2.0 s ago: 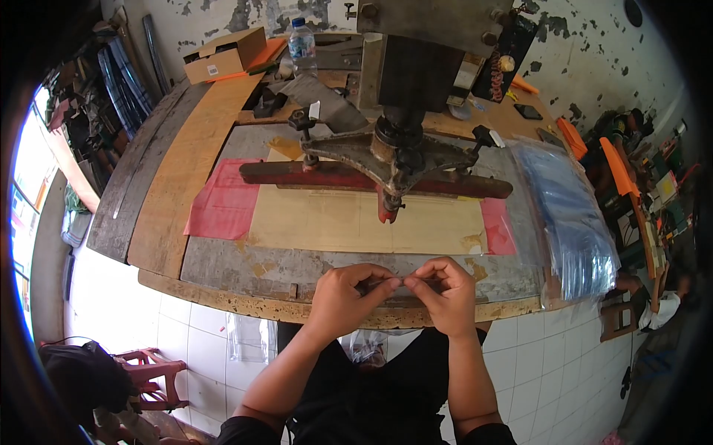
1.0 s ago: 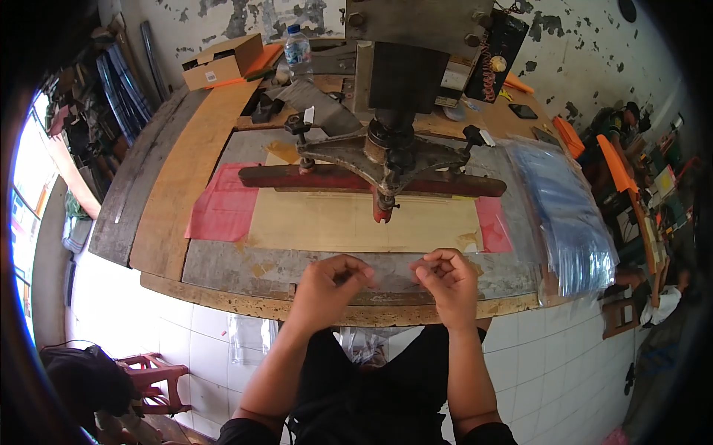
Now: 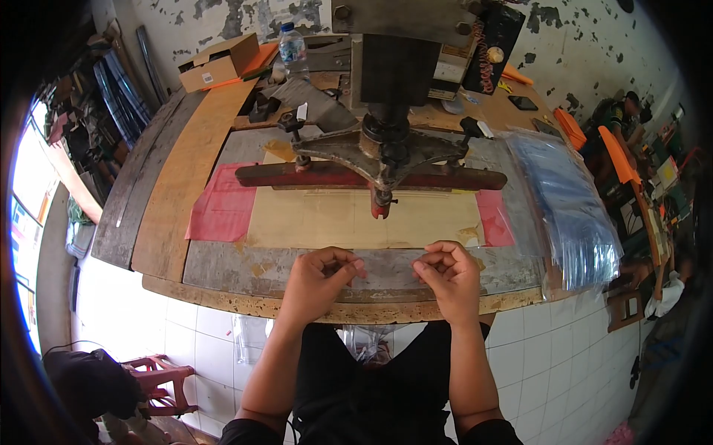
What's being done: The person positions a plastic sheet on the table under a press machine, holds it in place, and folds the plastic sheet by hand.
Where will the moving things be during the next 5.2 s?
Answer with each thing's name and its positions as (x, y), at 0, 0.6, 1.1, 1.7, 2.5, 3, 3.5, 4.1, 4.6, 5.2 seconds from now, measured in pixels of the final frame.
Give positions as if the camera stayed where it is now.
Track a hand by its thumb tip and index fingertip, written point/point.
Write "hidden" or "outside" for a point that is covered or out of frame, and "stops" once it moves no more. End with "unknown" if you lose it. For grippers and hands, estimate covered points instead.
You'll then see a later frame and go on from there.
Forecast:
clear plastic sheet: (385, 291) (385, 295) (376, 327) (372, 356) (379, 352) (379, 281) (379, 271) (380, 287) (376, 282) (377, 280)
left hand: (357, 264)/(357, 266) (370, 265)/(368, 265) (376, 316)/(369, 311) (368, 392)/(364, 387) (358, 360)/(347, 355) (363, 232)/(351, 232) (359, 224)/(358, 217) (367, 265)/(364, 228) (367, 238)/(359, 204) (368, 243)/(365, 217)
right hand: (419, 264)/(427, 249) (415, 270)/(421, 255) (397, 317)/(401, 311) (388, 395)/(396, 384) (405, 366)/(422, 354) (407, 231)/(409, 232) (404, 220)/(405, 212) (396, 265)/(397, 230) (391, 237)/(395, 205) (389, 232)/(395, 210)

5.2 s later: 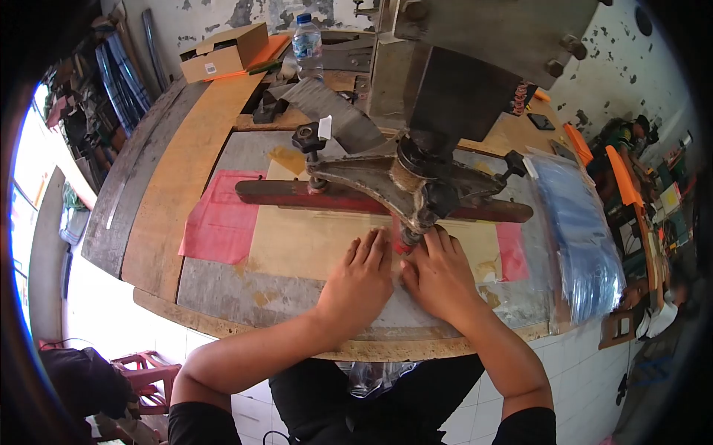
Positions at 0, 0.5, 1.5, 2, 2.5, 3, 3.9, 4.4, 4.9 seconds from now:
clear plastic sheet: (392, 317) (393, 316) (400, 312) (400, 314) (398, 315) (398, 315) (391, 356) stops
left hand: (385, 276)/(383, 247) (388, 272)/(382, 248) (390, 271)/(388, 248) (391, 273)/(386, 249) (391, 274)/(383, 250) (389, 274)/(384, 252) (379, 339)/(384, 313) (382, 343)/(386, 321) (381, 343)/(385, 321)
right hand: (408, 266)/(415, 241) (410, 263)/(417, 247) (412, 266)/(422, 237) (413, 266)/(422, 238) (411, 266)/(422, 238) (412, 266)/(421, 238) (407, 336)/(419, 306) (406, 338)/(411, 315) (406, 337)/(410, 316)

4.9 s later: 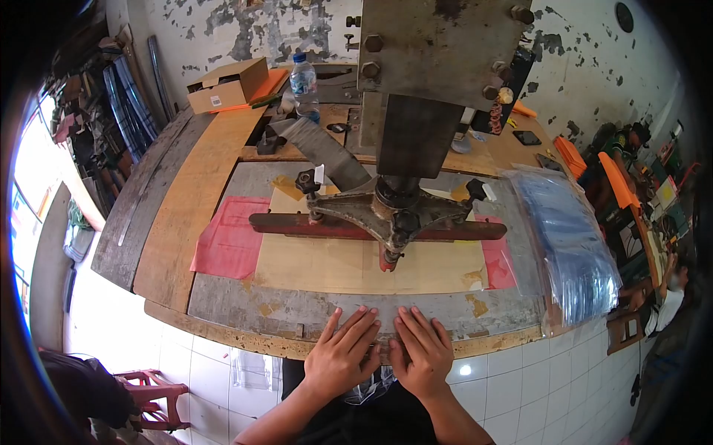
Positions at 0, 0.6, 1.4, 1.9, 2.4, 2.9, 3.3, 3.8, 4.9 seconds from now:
clear plastic sheet: (381, 358) (381, 358) (382, 358) (382, 358) (381, 360) (381, 369) (370, 373) (370, 374) (383, 373)
left hand: (373, 347)/(376, 327) (374, 347)/(377, 326) (373, 347)/(377, 326) (374, 347)/(377, 326) (375, 347)/(377, 326) (377, 351)/(377, 328) outside unknown

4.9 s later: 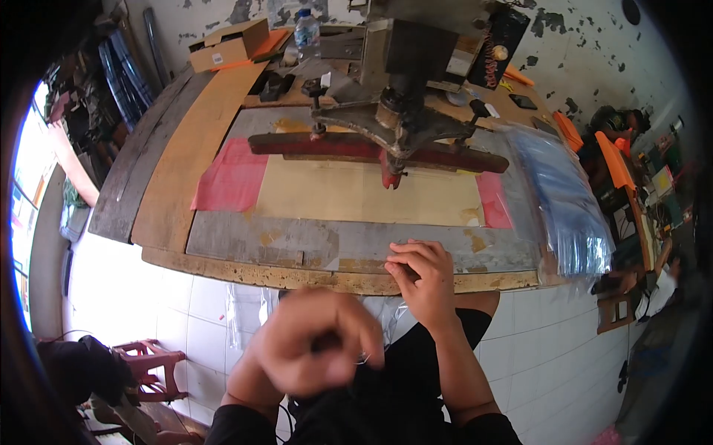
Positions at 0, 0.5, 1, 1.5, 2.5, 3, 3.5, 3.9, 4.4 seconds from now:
clear plastic sheet: (384, 300) (373, 304) (370, 295) (369, 301) (383, 284) (385, 279) stops
left hand: (352, 357)/(369, 347) (351, 249)/(356, 223) (349, 250)/(357, 219) (348, 240)/(348, 212) (380, 252)/(365, 209) (365, 233)/(353, 203) (367, 238)/(348, 193) stops
right hand: (390, 266)/(394, 260) (395, 256)/(399, 254) (399, 253)/(406, 249) (386, 286)/(392, 281) (410, 240)/(416, 217) (417, 241)/(434, 204) (421, 236)/(433, 207) (423, 233)/(434, 206) (424, 231)/(434, 205)

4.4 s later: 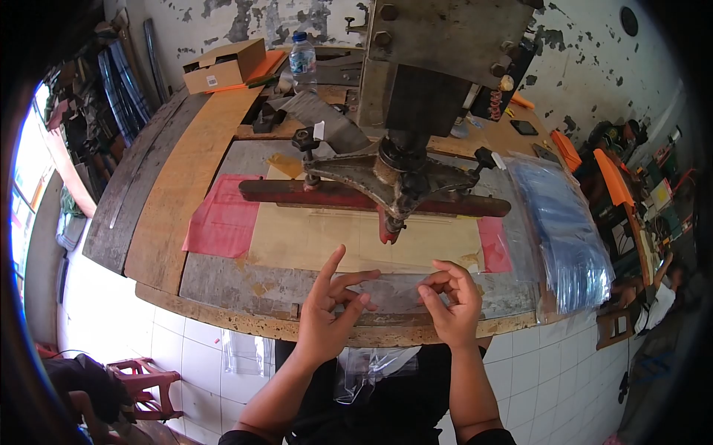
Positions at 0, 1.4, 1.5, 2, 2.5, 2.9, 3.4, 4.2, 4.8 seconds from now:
clear plastic sheet: (384, 334) (385, 340) (385, 340) (381, 348) (381, 348) (384, 344) (385, 334) stops
left hand: (365, 298)/(339, 247) (364, 298)/(370, 304) (366, 301)/(370, 306) (384, 315)/(380, 309) (373, 309)/(373, 311) (367, 301)/(368, 305) (357, 290)/(364, 289) (362, 297)/(360, 272) (363, 301)/(361, 276)
right hand: (422, 288)/(434, 261) (419, 297)/(419, 286) (415, 299)/(414, 289) (403, 313)/(406, 308) (406, 312)/(410, 309) (410, 306)/(413, 306) (419, 297)/(422, 280) (428, 290)/(433, 277) (423, 291)/(428, 280)

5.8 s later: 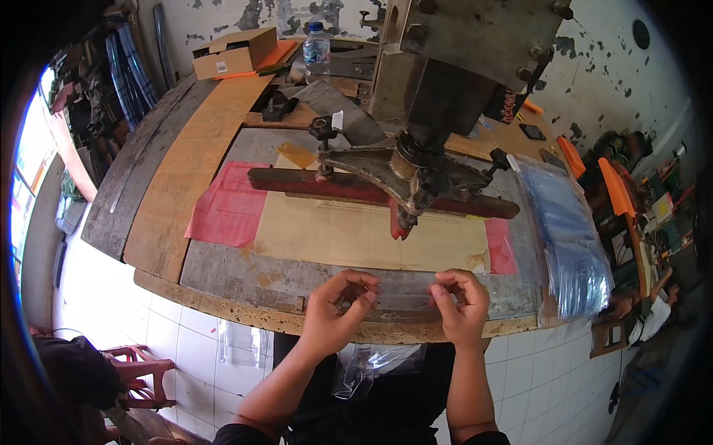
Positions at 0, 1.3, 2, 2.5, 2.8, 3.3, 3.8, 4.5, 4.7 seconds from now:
clear plastic sheet: (390, 330) (391, 329) (391, 329) (390, 337) (367, 345) (353, 350) (392, 411) (406, 408) (398, 408)
left hand: (370, 296)/(373, 283) (365, 289)/(367, 270) (365, 288)/(367, 269) (378, 300)/(376, 274) (343, 279)/(343, 269) (298, 292)/(296, 275) (246, 319)/(235, 276) (369, 401)/(364, 395) (373, 388)/(394, 388)
right hand: (434, 287)/(438, 278) (443, 289)/(442, 277) (447, 292)/(443, 279) (433, 302)/(439, 286) (392, 392)/(429, 375) (371, 379)/(382, 379) (482, 414)/(488, 410) (471, 403)/(470, 399) (468, 399)/(465, 397)

